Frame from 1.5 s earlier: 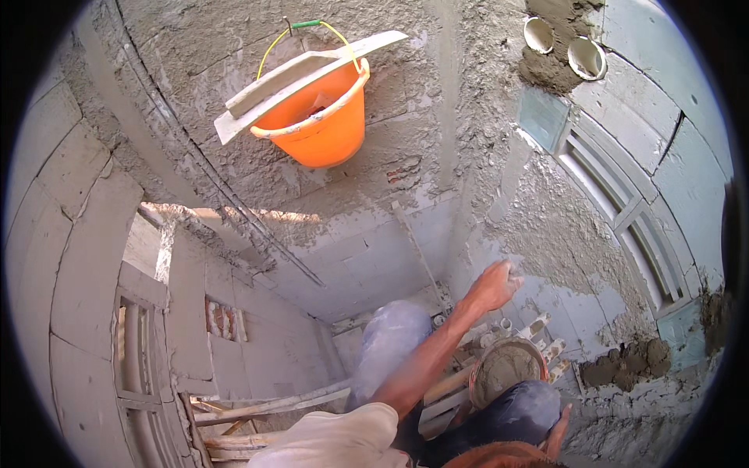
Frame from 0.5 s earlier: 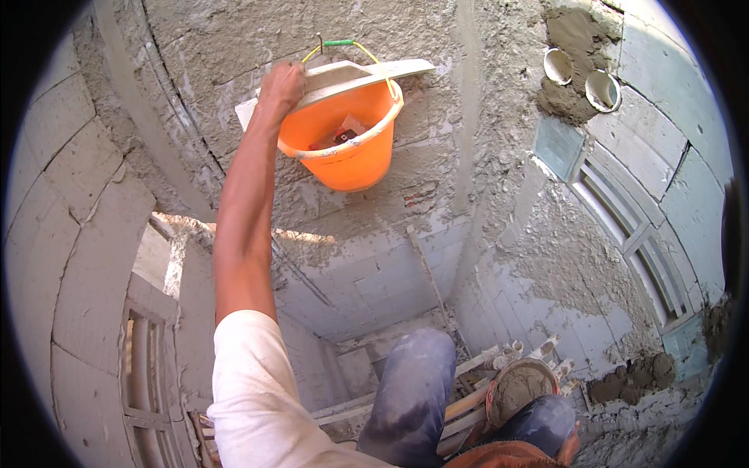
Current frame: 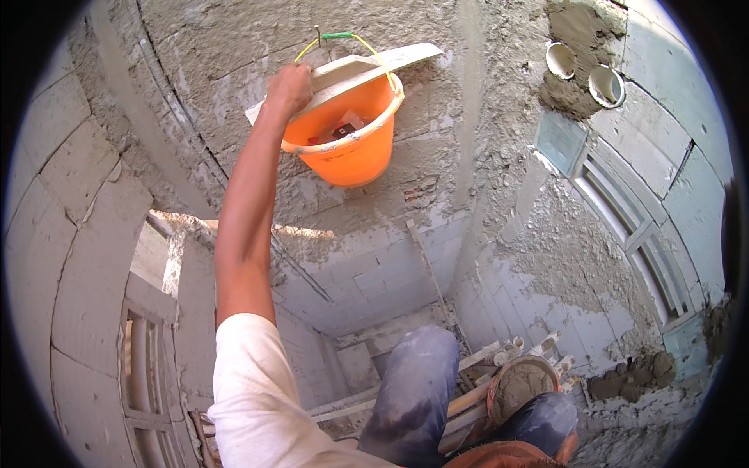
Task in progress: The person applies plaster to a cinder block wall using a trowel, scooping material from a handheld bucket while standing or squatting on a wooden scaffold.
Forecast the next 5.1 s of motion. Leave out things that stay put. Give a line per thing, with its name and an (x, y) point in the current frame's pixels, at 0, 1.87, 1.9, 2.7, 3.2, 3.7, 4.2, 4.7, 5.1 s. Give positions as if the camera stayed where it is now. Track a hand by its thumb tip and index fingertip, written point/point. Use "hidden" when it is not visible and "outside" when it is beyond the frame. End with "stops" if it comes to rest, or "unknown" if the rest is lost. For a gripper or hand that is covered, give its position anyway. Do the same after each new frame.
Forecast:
long wooden plastering float: (342, 78) (371, 91) (371, 91) (371, 91) (371, 91) (371, 91) hidden hidden hidden
clear plastic cup with red label: (343, 129) (462, 155) (482, 197) (526, 346) (334, 90) hidden hidden hidden hidden
steel trowel with wooden handle: hidden (537, 420) (537, 420) hidden hidden hidden (555, 375) (560, 383) (530, 422)
left hand: (311, 81)/(311, 68) (417, 121)/(432, 114) (445, 171)/(463, 166) (513, 339)/(530, 341) (322, 82)/(318, 72) (439, 171)/(439, 147) (512, 347)/(504, 349) (517, 349)/(517, 352) (522, 353)/(521, 358)
right hand: (580, 420)/(563, 423) (559, 413)/(553, 411) (558, 416)/(552, 414) (542, 418)/(543, 415) (535, 430)/(536, 429) (549, 413)/(550, 412) (568, 395)/(569, 393) (573, 410)/(577, 406) (530, 432)/(532, 433)

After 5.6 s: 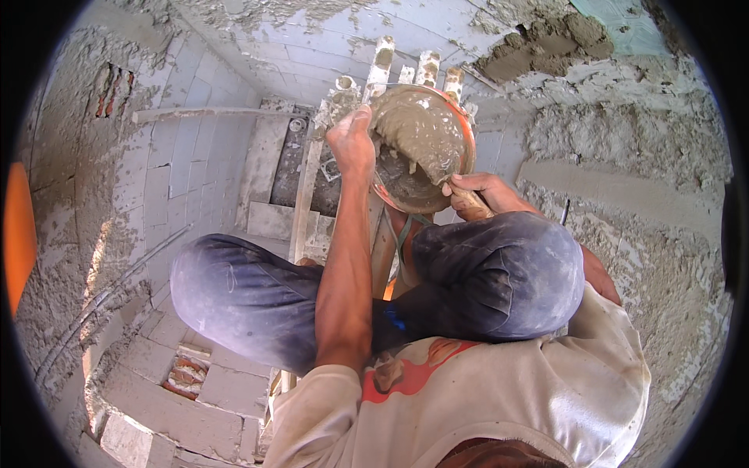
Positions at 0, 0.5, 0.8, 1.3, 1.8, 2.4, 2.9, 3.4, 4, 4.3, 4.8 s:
steel trowel with wooden handle: (435, 164) (436, 158) (445, 172) (437, 170) (436, 166) (457, 126) (436, 185) (457, 129) (456, 128) (428, 162) (456, 119)
right hand: (455, 174)/(450, 191) (472, 172)/(468, 159) (475, 184)/(473, 172) (455, 183)/(458, 175) (452, 178)/(455, 167) (489, 139)/(492, 135) (448, 194)/(451, 201) (497, 160)/(496, 163) (498, 156)/(497, 144) (458, 171)/(452, 161) (490, 138)/(488, 133)

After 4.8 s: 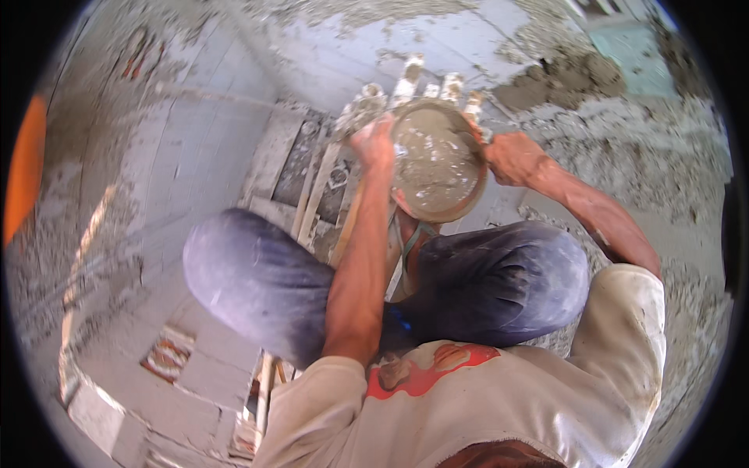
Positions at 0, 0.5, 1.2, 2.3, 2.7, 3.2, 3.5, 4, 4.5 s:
mortar-coated orange bucket of plaster: (435, 160) (446, 151) (450, 155) (438, 158) (435, 164) (433, 165) (425, 163) (418, 166) (425, 164)
steel trowel with wooden handle: (475, 143) (464, 203) (484, 162) (478, 138) (477, 151) (452, 160) (446, 159) (438, 105) (498, 125)
left hand: (388, 116)/(389, 121) (405, 110)/(406, 115) (404, 99)/(404, 105) (395, 110)/(399, 116) (387, 117)/(391, 132) (381, 118)/(387, 123) (370, 121)/(378, 122) (364, 126)/(375, 128) (373, 123)/(381, 125)
right hand: (502, 165)/(501, 161) (471, 193)/(474, 202) (509, 169)/(515, 162) (509, 168)/(509, 157) (511, 183)/(512, 173) (478, 193)/(484, 197) (473, 188)/(478, 187) (475, 118)/(475, 127) (533, 159)/(539, 156)

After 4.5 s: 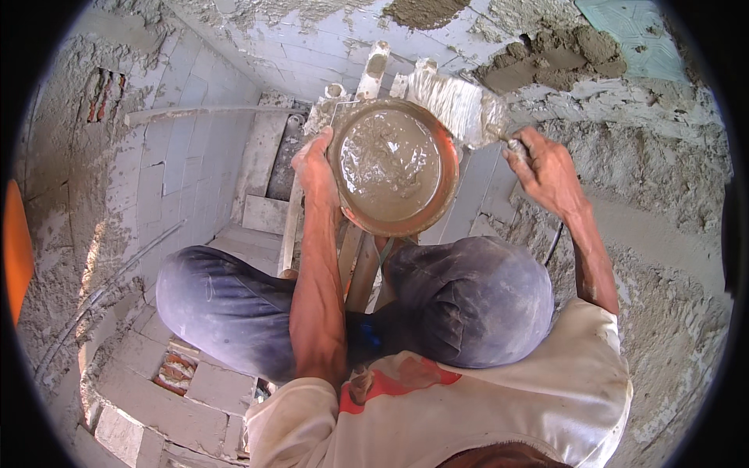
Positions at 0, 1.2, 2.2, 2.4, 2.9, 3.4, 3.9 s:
steel trowel with wooden handle: (468, 115) (484, 43) (410, 159) (412, 139) (485, 122) (434, 192) (426, 158)
left hand: (328, 131)/(340, 131) (318, 136)/(331, 134) (320, 130)/(333, 130) (317, 130)/(332, 131) (331, 127)/(345, 128) (343, 121)/(352, 122) (317, 127)/(332, 128)
right hand: (512, 151)/(520, 146) (503, 80)/(505, 91) (456, 187)/(463, 174) (469, 144)/(475, 148) (529, 164)/(535, 159) (466, 211)/(469, 202) (474, 183)/(479, 178)

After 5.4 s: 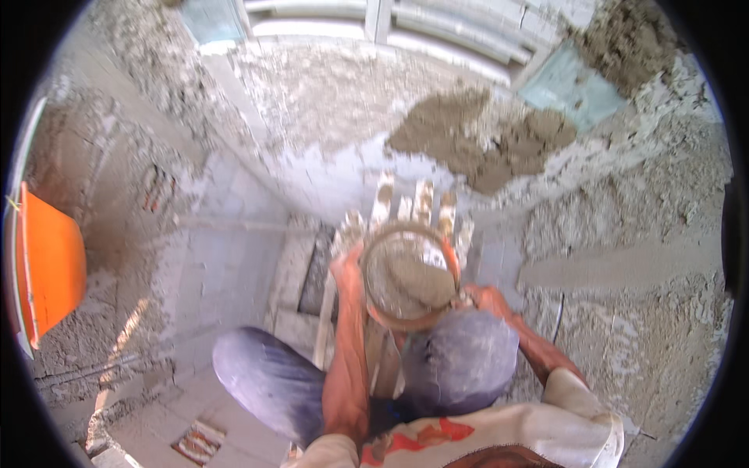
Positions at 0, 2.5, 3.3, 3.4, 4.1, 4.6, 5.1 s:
mortar-coated orange bucket of plaster: (408, 276) (390, 262) (407, 265) (405, 266) (394, 269) (401, 262) (404, 269)
steel trowel with wooden handle: (428, 284) (300, 211) (461, 236) (456, 240) (412, 270) (415, 119) (522, 173)
left hand: (356, 245)/(361, 241) (330, 250)/(341, 253) (354, 251)/(357, 254) (355, 250)/(358, 252) (345, 251)/(349, 257) (345, 245)/(352, 251) (353, 250)/(358, 254)
right hand: (453, 304)/(457, 292) (392, 229)/(396, 215) (500, 251)/(503, 246) (494, 259)/(496, 252) (451, 289)/(452, 280) (514, 145)/(500, 161) (549, 211)/(553, 222)

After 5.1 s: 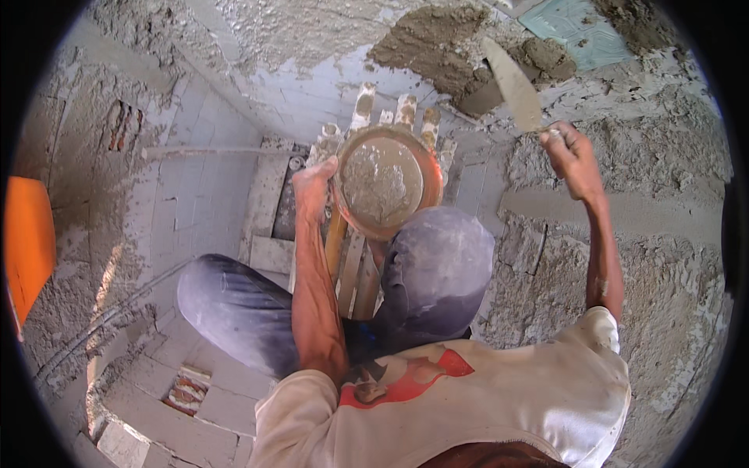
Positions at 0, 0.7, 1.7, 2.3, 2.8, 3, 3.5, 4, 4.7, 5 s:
mortar-coated orange bucket of plaster: (386, 183) (393, 177) (385, 178) (400, 178) (378, 176) (374, 175) (373, 181) (397, 175) (380, 170) (380, 168)
steel trowel with wooden handle: (518, 94) (406, 184) (613, 70) (419, 192) (445, 127) (536, 73) (638, 64) (426, 180) (372, 97) hidden
left hand: (333, 162)/(338, 167) (341, 154)/(344, 154) (329, 156)/(333, 158) (358, 147)/(360, 150) (322, 152)/(328, 155) (318, 152)/(323, 154) (317, 157)/(322, 158) (355, 143)/(356, 147) (328, 146)/(334, 149) (326, 146)/(328, 147)
right hand: (545, 136)/(548, 148) (442, 214)/(444, 204) (631, 96)/(627, 110) (433, 207)/(436, 202) (497, 166)/(503, 149) (619, 146)/(608, 148) (652, 99)/(649, 116) (443, 186)/(444, 178) (427, 128)/(434, 112) unknown

